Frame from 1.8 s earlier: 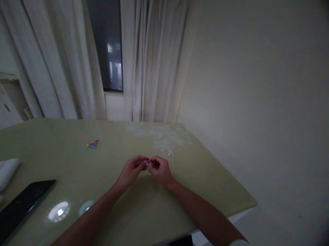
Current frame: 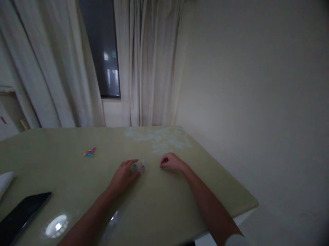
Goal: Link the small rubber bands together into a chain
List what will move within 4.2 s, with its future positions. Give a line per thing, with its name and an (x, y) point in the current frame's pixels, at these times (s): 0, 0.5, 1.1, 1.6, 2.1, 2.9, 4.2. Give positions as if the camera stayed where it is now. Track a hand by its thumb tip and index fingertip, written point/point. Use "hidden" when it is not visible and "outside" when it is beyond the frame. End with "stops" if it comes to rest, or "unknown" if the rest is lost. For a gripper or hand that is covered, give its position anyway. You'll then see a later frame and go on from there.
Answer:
clear plastic box: (139, 167) (142, 170) (146, 171) stops
clear lid with white sticker: (170, 157) (170, 157) (170, 157) (170, 157) (170, 157) hidden (148, 172)
bunch of small colored rubber bands: (139, 167) (142, 171) (145, 172) (147, 174) stops
left hand: (138, 171)/(138, 161) (141, 174)/(142, 164) (143, 178)/(145, 164) (143, 178)/(145, 163) (143, 178)/(144, 163) (145, 180)/(146, 165) (143, 178)/(145, 171)
right hand: (162, 168)/(161, 167) (161, 163)/(161, 166) (146, 168)/(146, 169) (159, 165)/(159, 164) (162, 169)/(163, 171) (154, 159)/(154, 160) (148, 179)/(144, 170)

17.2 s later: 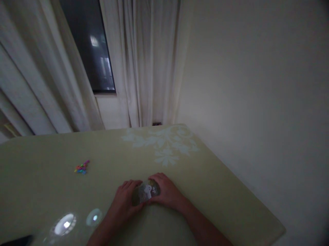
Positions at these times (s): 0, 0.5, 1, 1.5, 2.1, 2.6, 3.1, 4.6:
clear plastic box: (147, 193) (144, 193) (141, 187) (139, 183) (134, 179) stops
clear lid with white sticker: (149, 190) (149, 190) (169, 168) (168, 172) stops
bunch of small colored rubber bands: (147, 193) (144, 193) (141, 186) (138, 184) (145, 188) (146, 190) (148, 192) (148, 194)
left hand: (144, 200)/(143, 184) (143, 200)/(142, 183) (141, 193)/(139, 178) (136, 186)/(140, 175) (130, 183)/(131, 170) (130, 183)/(127, 171) (145, 196)/(146, 193) (128, 184)/(130, 184)
right hand: (146, 206)/(147, 180) (147, 207)/(147, 180) (164, 174)/(170, 163) (149, 186)/(150, 176) (140, 201)/(144, 181) (139, 202)/(132, 196) (147, 197)/(144, 188) (155, 182)/(151, 183)

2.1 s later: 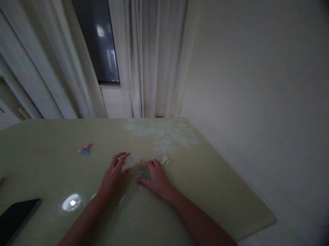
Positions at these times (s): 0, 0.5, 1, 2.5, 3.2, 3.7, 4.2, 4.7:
left hand: (128, 165)/(130, 154) (129, 166)/(127, 156) (141, 178)/(143, 176) (126, 166)/(128, 167) (132, 182)/(134, 177) (139, 177)/(143, 169) (141, 171)/(143, 172) (137, 180)/(140, 172)
right hand: (137, 182)/(142, 165) (135, 182)/(130, 177) (143, 180)/(141, 172) (152, 167)/(149, 168) (154, 168)/(151, 169) (145, 178)/(141, 171) (148, 170)/(142, 167) (143, 175)/(141, 168)

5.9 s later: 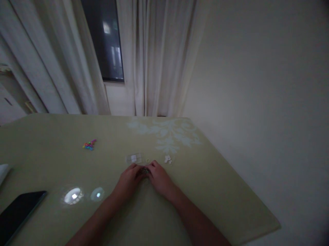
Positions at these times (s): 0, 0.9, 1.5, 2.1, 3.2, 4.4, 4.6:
small yellow rubber band: hidden hidden (147, 166) (144, 168) (141, 168) (131, 212) (127, 231)
left hand: (145, 173)/(146, 172) (143, 174)/(147, 167) (142, 169)/(148, 168) (140, 171)/(144, 170) (140, 164)/(137, 167) unknown
right hand: (148, 172)/(142, 171) (148, 172)/(146, 161) (150, 167)/(147, 167) (153, 166)/(152, 168) (150, 168)/(149, 169) (158, 158)/(156, 162) (157, 177)/(156, 176)

